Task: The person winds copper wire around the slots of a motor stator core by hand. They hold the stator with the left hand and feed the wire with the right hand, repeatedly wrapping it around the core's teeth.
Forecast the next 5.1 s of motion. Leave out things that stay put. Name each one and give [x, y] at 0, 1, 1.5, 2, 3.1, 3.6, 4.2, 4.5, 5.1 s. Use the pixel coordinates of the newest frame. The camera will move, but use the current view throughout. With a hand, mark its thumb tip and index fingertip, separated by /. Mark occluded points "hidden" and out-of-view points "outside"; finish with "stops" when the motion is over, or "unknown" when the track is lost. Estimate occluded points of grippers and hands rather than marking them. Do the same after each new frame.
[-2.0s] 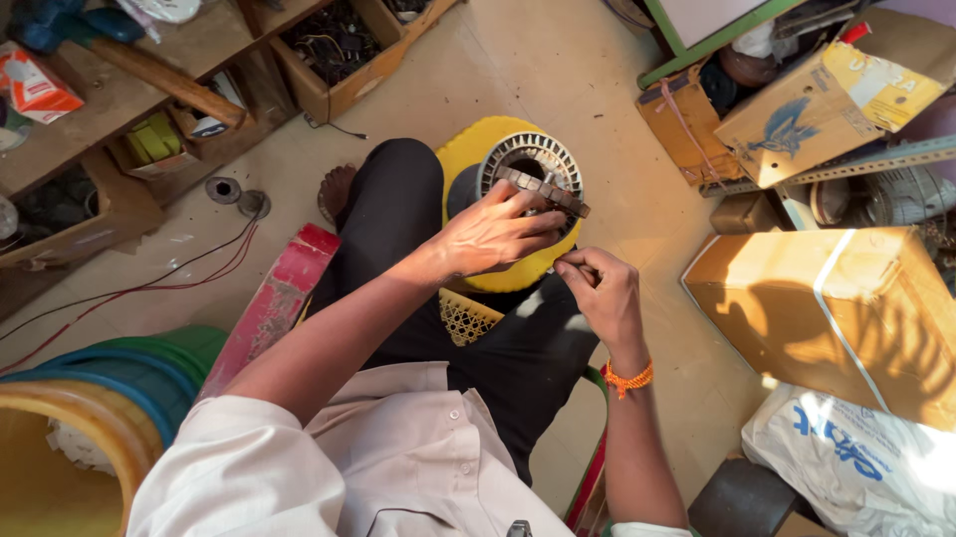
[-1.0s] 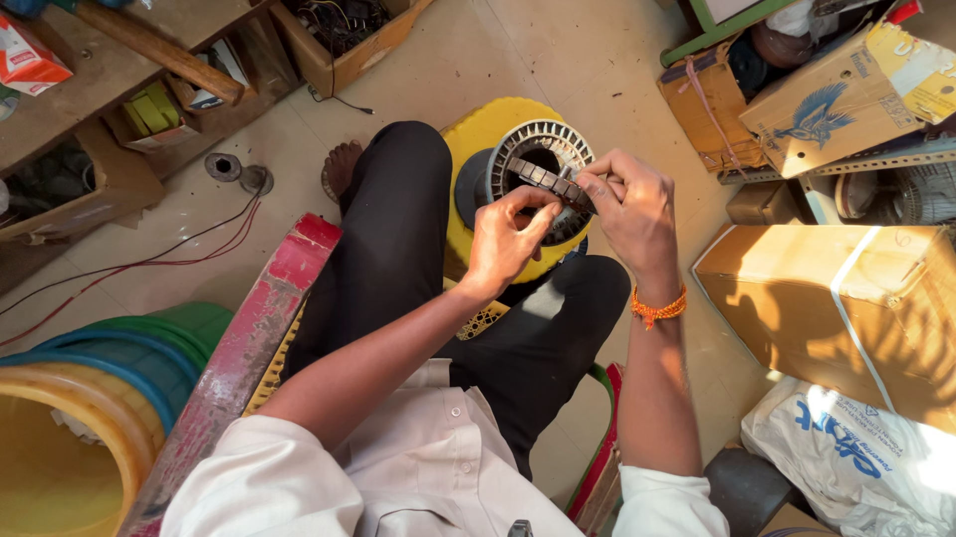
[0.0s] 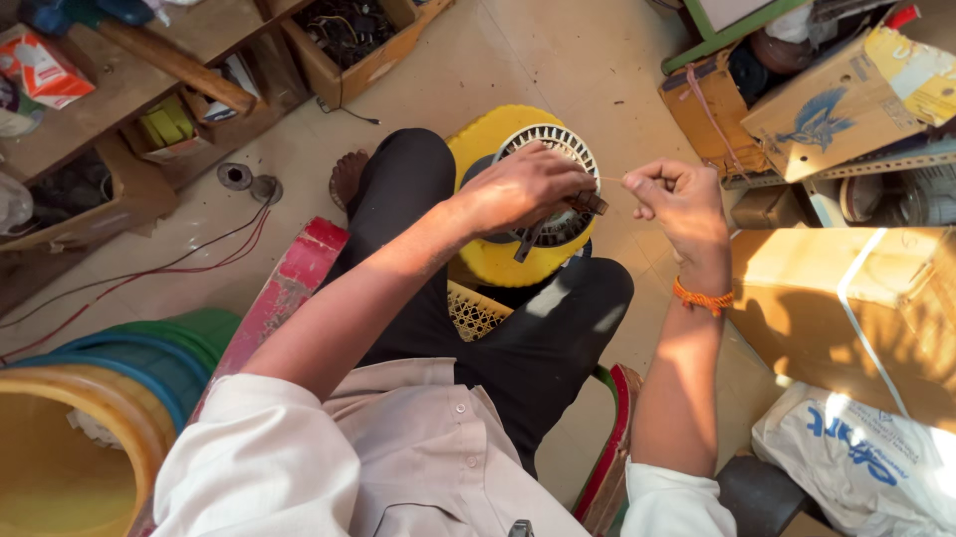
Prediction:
motor stator core with shaft: [575, 201] [570, 211] [555, 192] [554, 192] [556, 186] [570, 203] [567, 200] [570, 202] [556, 192]
thin copper wire: [611, 179] [558, 243] [582, 271] [585, 181] [617, 192] [629, 221] [574, 244] [621, 217] [548, 265]
left hand: [571, 209]/[598, 184] [544, 219]/[574, 198] [533, 243]/[546, 235] [548, 221]/[546, 220] [565, 219]/[566, 211] [579, 216]/[599, 183] [574, 217]/[594, 192] [572, 217]/[590, 196] [528, 258]/[546, 247]
right hand: [628, 179]/[627, 181] [564, 253]/[552, 248] [595, 282]/[598, 278] [608, 164]/[609, 164] [640, 171]/[641, 171] [656, 228]/[653, 227] [574, 254]/[574, 248] [650, 225]/[639, 229] [553, 273]/[559, 273]

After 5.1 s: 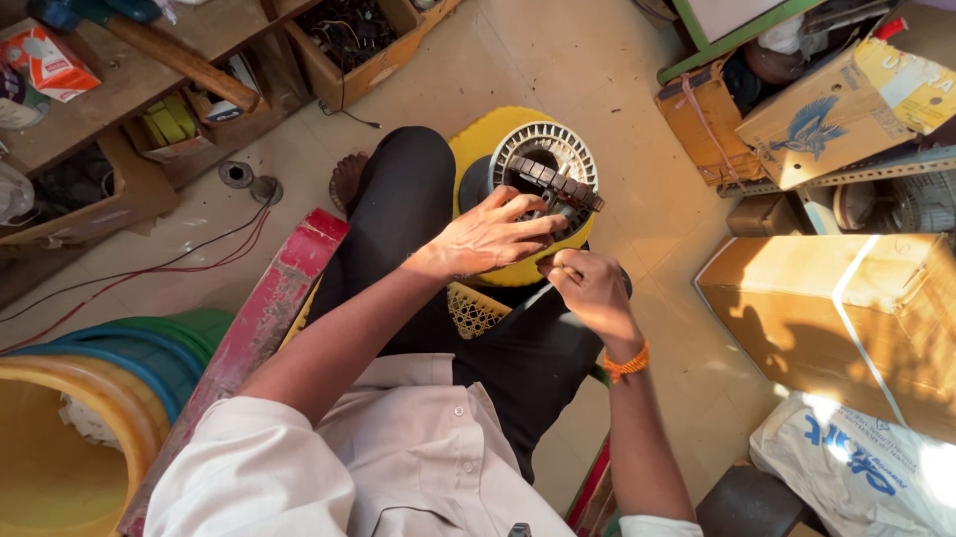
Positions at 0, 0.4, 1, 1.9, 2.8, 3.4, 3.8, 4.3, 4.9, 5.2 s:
motor stator core with shaft: [554, 185] [552, 182] [553, 183] [573, 193] [557, 185] [549, 183] [552, 184] [558, 190] stops
thin copper wire: [545, 260] [573, 217] [588, 173] [629, 192] [544, 248] [575, 195] [585, 158] [626, 172] [614, 210] [547, 244]
left hand: [526, 251]/[544, 239] [543, 227]/[540, 223] [546, 210]/[545, 208] [571, 209]/[595, 174] [534, 244]/[558, 230] [537, 224]/[530, 221] [536, 203]/[532, 205] [553, 207]/[583, 172] [562, 205]/[583, 172] [561, 210]/[581, 183]
right hand: [551, 267]/[556, 267] [588, 215]/[592, 210] [609, 165]/[612, 163] [659, 196]/[659, 197] [545, 255]/[554, 253] [590, 186]/[601, 184] [603, 148]/[607, 149] [653, 160]/[657, 164] [635, 210]/[629, 220] [547, 253]/[554, 257]

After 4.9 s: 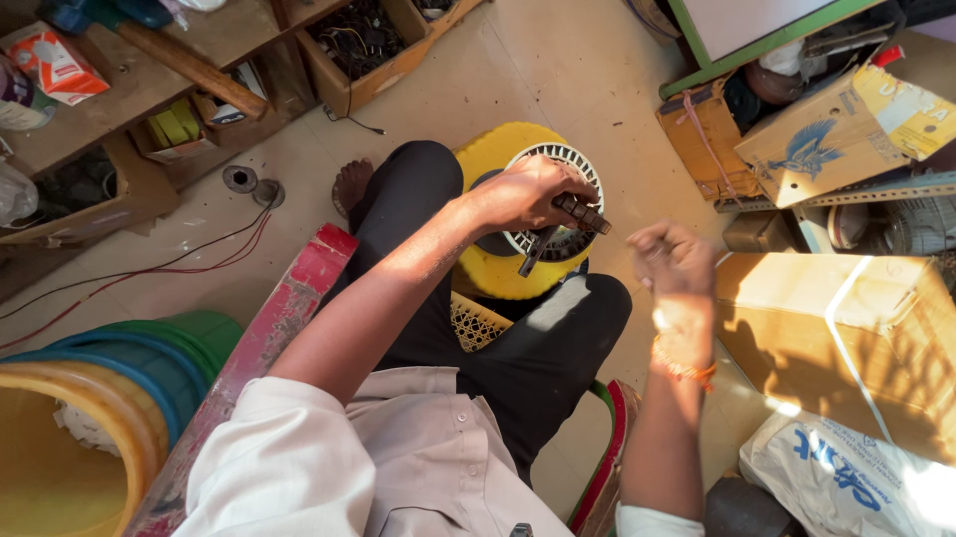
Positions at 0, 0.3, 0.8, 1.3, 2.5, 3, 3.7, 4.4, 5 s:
motor stator core with shaft: [575, 213] [573, 215] [574, 224] [562, 208] [560, 208] [556, 205] [560, 204] [589, 217] [572, 212]
thin copper wire: [621, 234] [552, 263] [552, 268] [576, 259] [571, 253] [583, 221] [586, 195] [619, 190] [594, 234]
left hand: [570, 228]/[592, 197] [569, 233]/[590, 207] [563, 230]/[587, 213] [534, 270]/[553, 259] [539, 255]/[563, 239] [549, 226]/[543, 225] [554, 229]/[553, 228] [579, 224]/[613, 189] [571, 231]/[595, 204]
right hand: [643, 236]/[636, 244] [552, 272]/[558, 275] [551, 277]/[555, 281] [599, 271]/[587, 261] [572, 264]/[567, 261] [598, 222]/[601, 221] [598, 190]/[594, 189] [628, 186]/[628, 191] [599, 241]/[599, 238]

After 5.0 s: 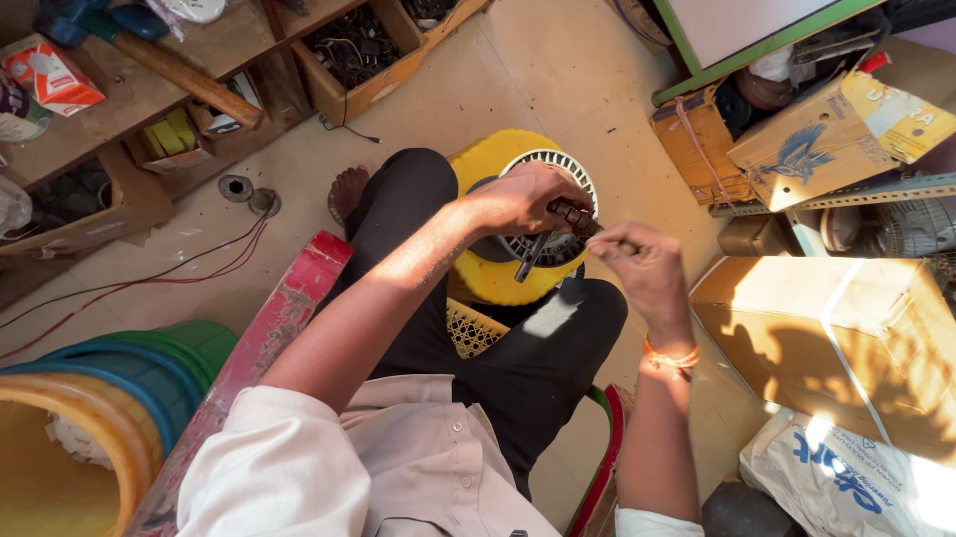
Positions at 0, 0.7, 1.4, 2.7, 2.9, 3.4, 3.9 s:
thin copper wire: [589, 239] [550, 290] [573, 213] [618, 222] [596, 234] [564, 257] [560, 286]
left hand: [565, 236]/[589, 210] [539, 276]/[561, 261] [555, 237]/[555, 238] [563, 235]/[592, 209] [567, 237]/[585, 216] [570, 234]/[592, 211] [531, 270]/[545, 260]
right hand: [594, 246]/[594, 243] [557, 291]/[559, 293] [581, 202]/[580, 202] [635, 223]/[634, 220] [603, 242]/[606, 237] [567, 261]/[567, 258] [571, 295]/[576, 290]

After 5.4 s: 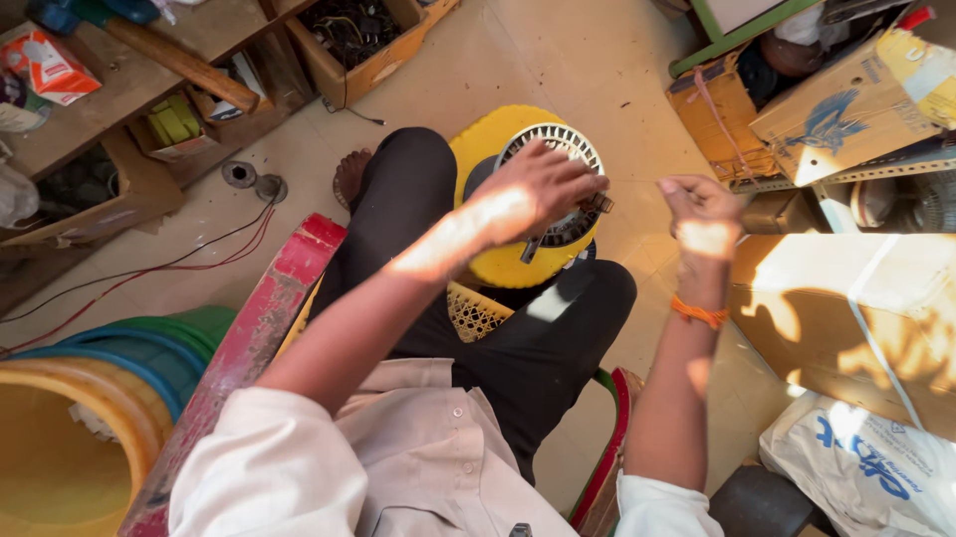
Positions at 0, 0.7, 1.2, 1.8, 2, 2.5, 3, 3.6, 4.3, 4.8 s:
motor stator core with shaft: [583, 201] [573, 199] [561, 192] [546, 183] [557, 187] [570, 201] [575, 192] [569, 199] [553, 190] [561, 190]
thin copper wire: [636, 186] [572, 249] [553, 256] [572, 186] [581, 180] [616, 177] [599, 208] [557, 252] [583, 184] [597, 178]
left hand: [580, 210]/[609, 182] [578, 214]/[597, 186] [529, 247]/[555, 235] [553, 211]/[553, 207] [552, 204]/[555, 207] [573, 221]/[596, 188] [574, 215]/[597, 180] [543, 246]/[575, 227] [551, 216]/[545, 215] [560, 206]/[555, 211]
right hand: [664, 184]/[665, 183] [571, 257]/[570, 253] [559, 263]/[562, 260] [578, 176]/[584, 176] [593, 172]/[597, 174] [630, 172]/[633, 174] [605, 216]/[608, 211] [554, 250]/[563, 250] [593, 174]/[598, 175] [620, 161]/[624, 161]

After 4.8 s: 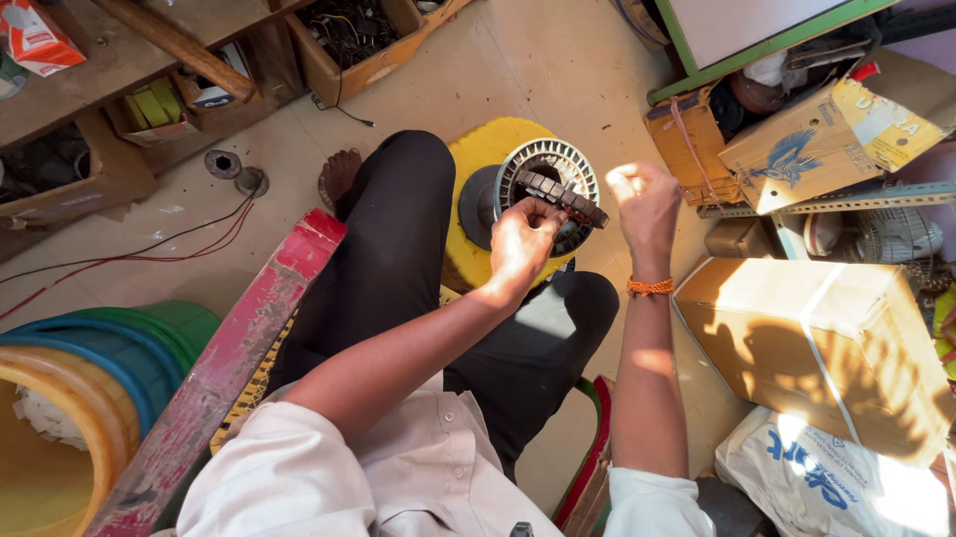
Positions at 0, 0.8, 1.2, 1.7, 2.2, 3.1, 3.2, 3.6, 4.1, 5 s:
motor stator core with shaft: [562, 200] [575, 213] [563, 230] [559, 203] [561, 208] [590, 234] [592, 235] [583, 226] stops
thin copper wire: [595, 191] [587, 248] [548, 255] [573, 253] [569, 236] [566, 235] [567, 239] [561, 235] [562, 236] [554, 233]
left hand: [560, 216]/[554, 220] [574, 226]/[603, 193] [559, 243]/[592, 226] [531, 267]/[549, 257] [516, 309]/[530, 305] [584, 231]/[616, 210] [585, 234]/[616, 211] [576, 231]/[601, 200] [578, 223]/[584, 199] [573, 226]/[599, 194]
right hand: [616, 177]/[619, 177] [591, 254]/[592, 251] [547, 259]/[550, 251] [586, 264]/[579, 254] [582, 249]/[578, 237] [566, 252]/[564, 231] [565, 251]/[566, 232] [566, 248]/[564, 232] [561, 243]/[561, 232] [559, 248]/[553, 231]

